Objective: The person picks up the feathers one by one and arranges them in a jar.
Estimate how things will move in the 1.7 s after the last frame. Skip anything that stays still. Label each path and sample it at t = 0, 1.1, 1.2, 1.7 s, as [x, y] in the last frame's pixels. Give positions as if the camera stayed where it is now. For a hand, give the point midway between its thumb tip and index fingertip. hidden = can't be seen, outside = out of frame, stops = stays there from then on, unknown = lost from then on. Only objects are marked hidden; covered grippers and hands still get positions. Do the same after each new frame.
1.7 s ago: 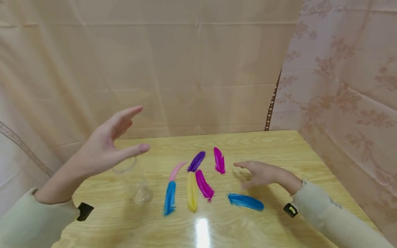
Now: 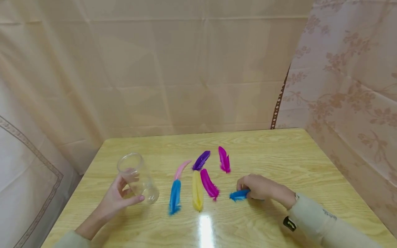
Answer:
blue feather: [243, 195] [224, 178] [218, 173] [199, 171]
right hand: [244, 195] [220, 177] [216, 173] [195, 164]

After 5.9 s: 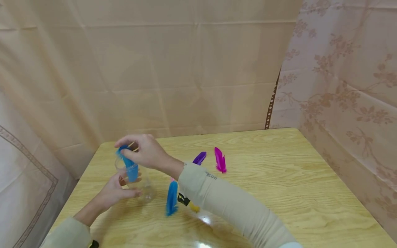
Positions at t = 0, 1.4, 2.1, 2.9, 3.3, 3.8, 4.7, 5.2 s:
blue feather: [130, 164] [146, 189] stops
right hand: [119, 149] [120, 152] [143, 140] [189, 161] [201, 179] [203, 184] [202, 184] [202, 178]

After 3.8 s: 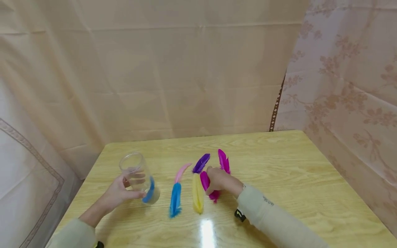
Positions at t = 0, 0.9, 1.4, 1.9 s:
magenta feather: [208, 186] [207, 184] [209, 181] [203, 177]
right hand: [207, 185] [207, 185] [206, 179] [198, 171]

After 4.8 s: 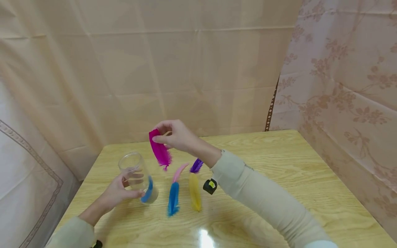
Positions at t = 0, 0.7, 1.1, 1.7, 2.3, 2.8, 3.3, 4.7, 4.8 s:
magenta feather: [160, 149] [146, 144] [139, 142] [133, 144] [134, 149] [136, 152] [137, 154] stops
right hand: [154, 138] [142, 131] [138, 127] [131, 130] [131, 137] [133, 139] [136, 141] stops

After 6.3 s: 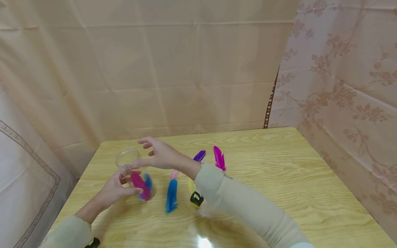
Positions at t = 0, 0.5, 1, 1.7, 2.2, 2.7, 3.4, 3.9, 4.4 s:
yellow feather: [192, 189] [192, 189] [192, 189] [193, 192] [194, 191] [191, 192] [194, 192] [192, 199] [191, 197]
purple feather: [200, 156] [200, 156] [200, 156] [197, 158] [190, 164] stops
right hand: [137, 153] [163, 156] [186, 176] [189, 183] stops

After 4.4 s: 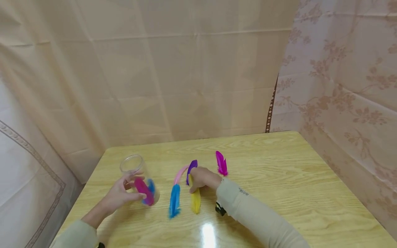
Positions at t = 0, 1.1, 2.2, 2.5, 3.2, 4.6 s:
yellow feather: [195, 194] [193, 192] [164, 173] [162, 172] [148, 155] [134, 146]
right hand: [192, 187] [185, 183] [156, 163] [154, 161] [142, 144] [127, 134]

